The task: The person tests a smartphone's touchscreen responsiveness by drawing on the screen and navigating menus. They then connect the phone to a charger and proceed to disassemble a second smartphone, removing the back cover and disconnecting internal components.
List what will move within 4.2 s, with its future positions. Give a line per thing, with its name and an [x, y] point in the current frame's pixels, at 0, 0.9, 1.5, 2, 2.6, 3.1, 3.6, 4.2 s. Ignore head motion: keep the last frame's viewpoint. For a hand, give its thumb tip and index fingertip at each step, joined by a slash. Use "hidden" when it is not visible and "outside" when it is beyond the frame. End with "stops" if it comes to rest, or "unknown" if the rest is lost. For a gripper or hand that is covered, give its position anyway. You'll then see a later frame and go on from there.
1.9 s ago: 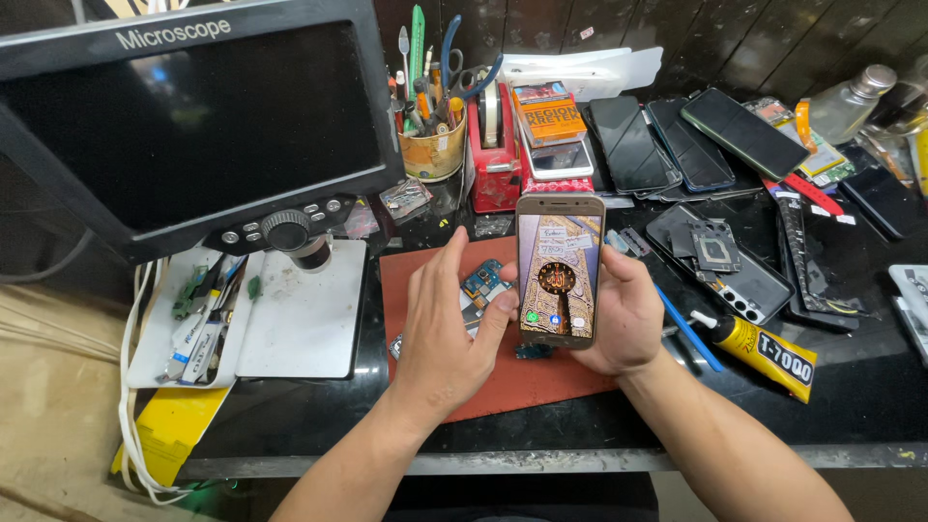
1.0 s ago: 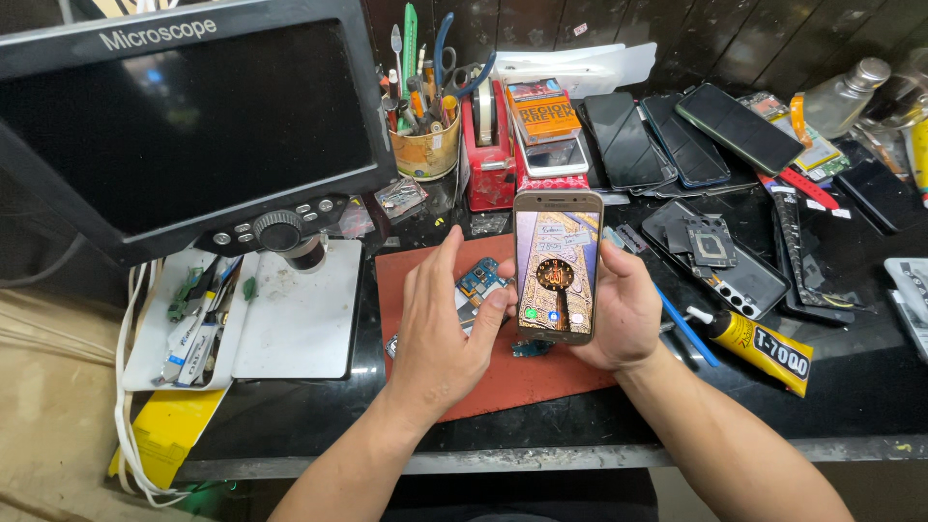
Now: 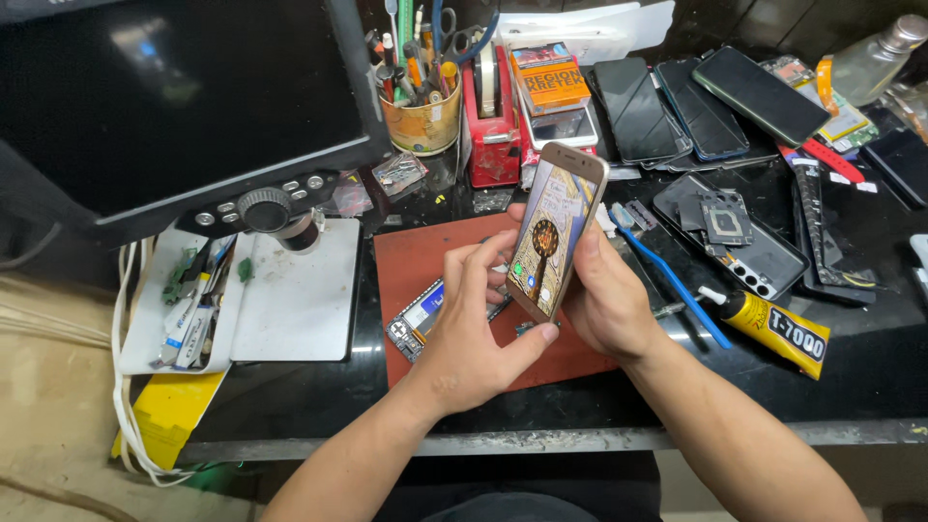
gold smartphone with stickers: [554, 233] [543, 241] [544, 241] [563, 234] [556, 247] [546, 253] [540, 253] [518, 279]
left hand: [554, 338]/[507, 235] [550, 350]/[494, 234] [558, 341]/[495, 227] [548, 309]/[499, 223] [551, 346]/[562, 290] [471, 272]/[476, 208] [494, 282]/[490, 214] [472, 258]/[485, 247]
right hand: [587, 236]/[542, 200] [576, 249]/[530, 205] [577, 250]/[526, 210] [614, 219]/[542, 192] [610, 207]/[529, 201] [605, 207]/[513, 222] [567, 223]/[541, 213] [566, 240]/[511, 223]

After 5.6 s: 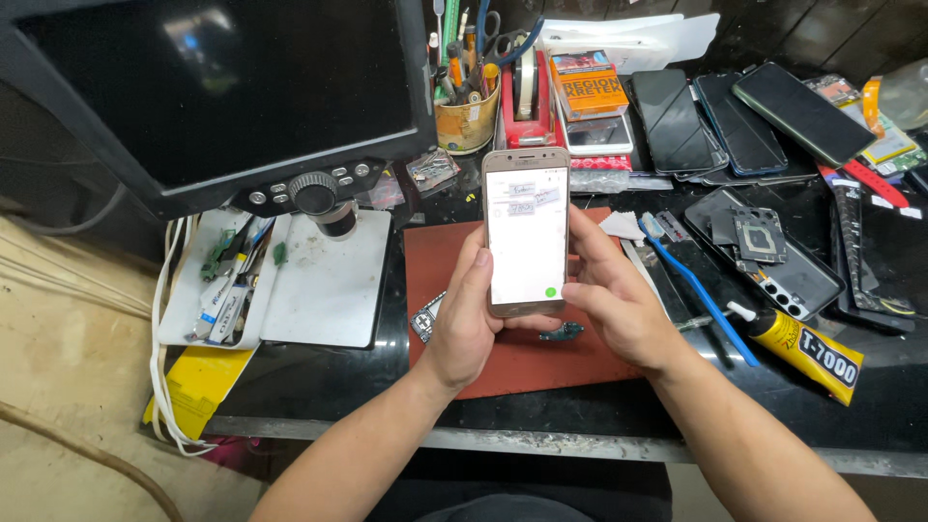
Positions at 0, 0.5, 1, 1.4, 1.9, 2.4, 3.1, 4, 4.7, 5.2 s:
gold smartphone with stickers: [526, 233] [524, 234] [528, 234] [526, 235] [526, 233] [520, 237] [521, 241] [550, 260] [469, 355] hidden
left hand: [485, 252]/[512, 217] [483, 250]/[512, 220] [507, 284]/[512, 221] [531, 283]/[513, 223] [498, 272]/[508, 220] [469, 250]/[509, 210] [465, 247]/[508, 209] [489, 267]/[540, 229] [522, 366]/[564, 345] unknown
right hand: [560, 291]/[556, 202] [554, 285]/[552, 200] [542, 290]/[552, 200] [552, 278]/[555, 202] [558, 271]/[555, 198] [591, 250]/[588, 183] [567, 296]/[578, 216] [538, 322]/[547, 239] [698, 254]/[731, 173] [685, 259]/[695, 193]

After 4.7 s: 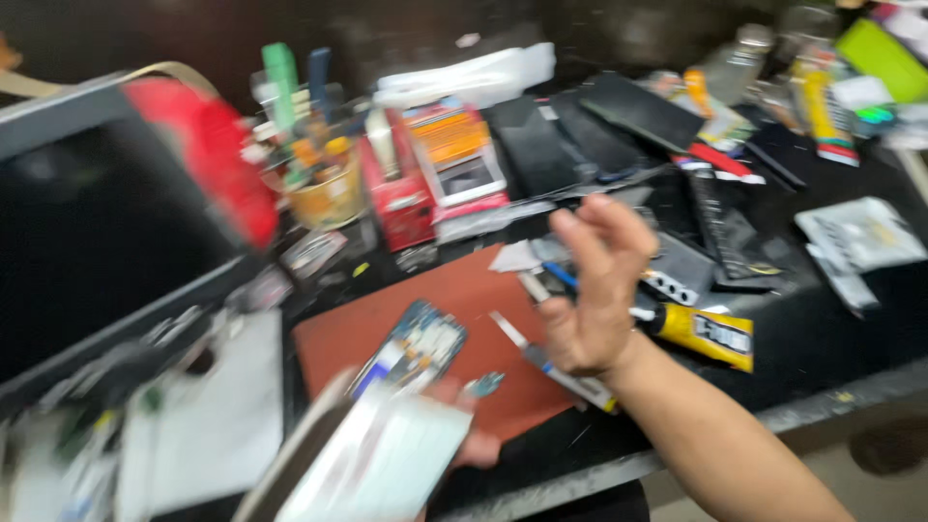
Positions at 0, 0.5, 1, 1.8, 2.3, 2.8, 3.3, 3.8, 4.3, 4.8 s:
gold smartphone with stickers: [374, 461] hidden hidden [350, 334] [356, 334] [362, 327] [382, 330] [388, 332] [396, 338] [402, 340]
right hand: [552, 308]/[563, 219] [548, 309]/[543, 237] [497, 381]/[470, 319] [450, 455]/[409, 401] [424, 407]/[414, 398] [421, 398]/[415, 386] [420, 414]/[419, 346] [428, 414]/[430, 343] [456, 439]/[446, 330] [461, 432]/[446, 325]

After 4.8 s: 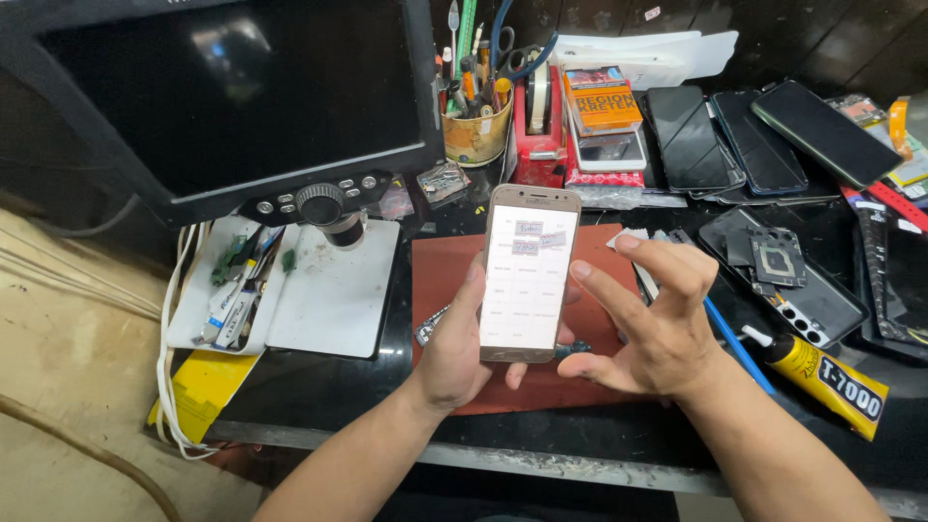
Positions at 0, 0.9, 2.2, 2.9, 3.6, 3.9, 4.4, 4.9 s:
gold smartphone with stickers: [526, 274] [536, 280] [530, 273] [491, 244] [537, 276] [540, 280] [529, 270] [527, 269]
left hand: [478, 265]/[541, 248] [490, 269]/[544, 256] [466, 253]/[541, 251] [424, 236]/[500, 218] [477, 262]/[549, 254] [477, 263]/[555, 260] [463, 256]/[538, 248] [457, 254]/[536, 248]
right hand: [562, 375]/[579, 270] [547, 389]/[542, 285] [583, 336]/[579, 252] [537, 390]/[516, 322] [553, 355]/[543, 285] [599, 305]/[594, 239] [556, 372]/[543, 313] [572, 360]/[556, 308]

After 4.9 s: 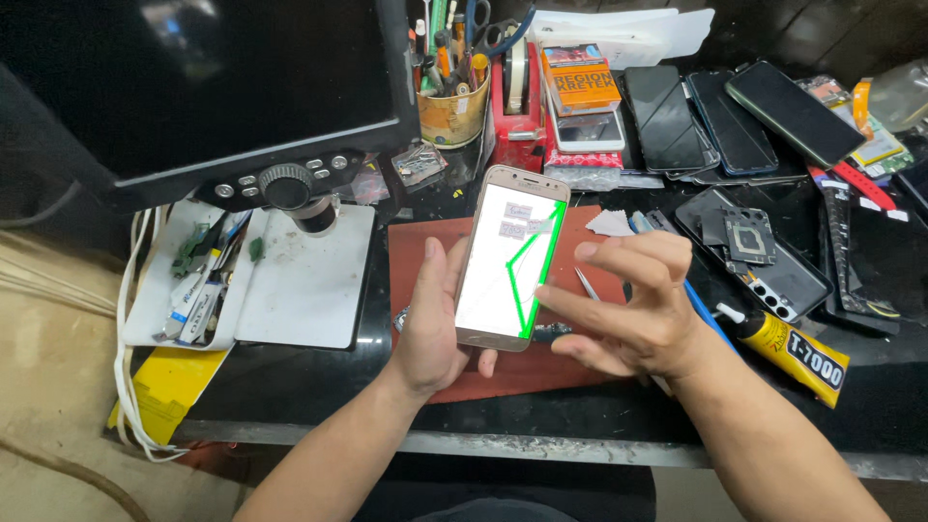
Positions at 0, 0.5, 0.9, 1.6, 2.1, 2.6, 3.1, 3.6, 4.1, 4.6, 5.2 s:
gold smartphone with stickers: [510, 260] [517, 266] [514, 267] [506, 252] [496, 244] [477, 233] [465, 233] [472, 237] [499, 254] [506, 258] [517, 261]
left hand: [438, 245]/[518, 237] [447, 249]/[525, 237] [440, 245]/[525, 240] [441, 246]/[507, 213] [431, 247]/[499, 211] [421, 250]/[474, 208] [404, 248]/[463, 207] [410, 252]/[473, 213] [433, 255]/[500, 225] [439, 255]/[515, 239] [442, 253]/[528, 239]
right hand: [558, 351]/[541, 299] [565, 343]/[548, 287] [564, 322]/[551, 269] [520, 342]/[503, 285] [506, 375]/[479, 324] [514, 360]/[490, 311] [531, 337]/[509, 292] [522, 354]/[498, 309] [532, 338]/[511, 286] [544, 339]/[526, 288] [534, 356]/[519, 306]

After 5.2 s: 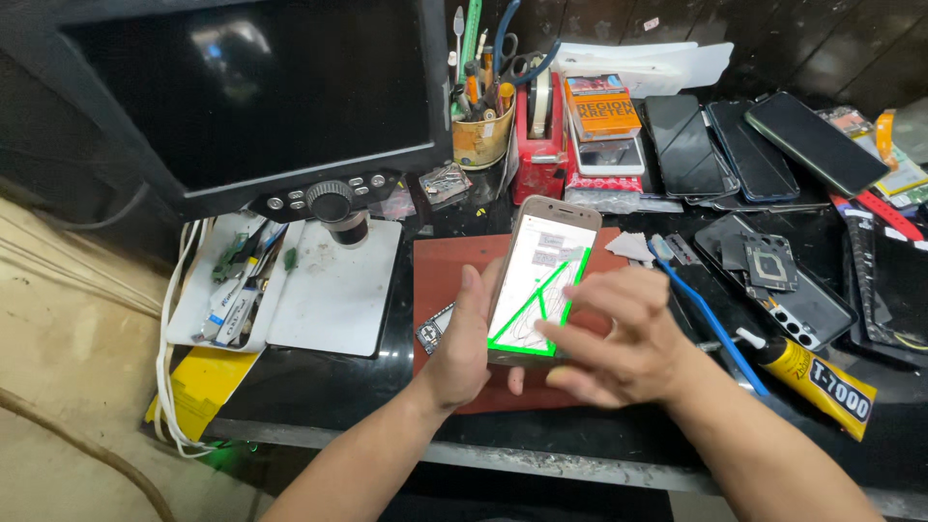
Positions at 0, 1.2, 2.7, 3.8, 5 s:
gold smartphone with stickers: [541, 281] [553, 297] [553, 290] [560, 298] [551, 292]
left hand: [470, 271]/[552, 261] [485, 274]/[574, 281] [478, 272]/[566, 271] [489, 277]/[575, 275] [467, 279]/[555, 274]
right hand: [554, 374]/[541, 325] [545, 375]/[524, 332] [558, 370]/[542, 328] [567, 350]/[558, 301] [586, 330]/[580, 283]

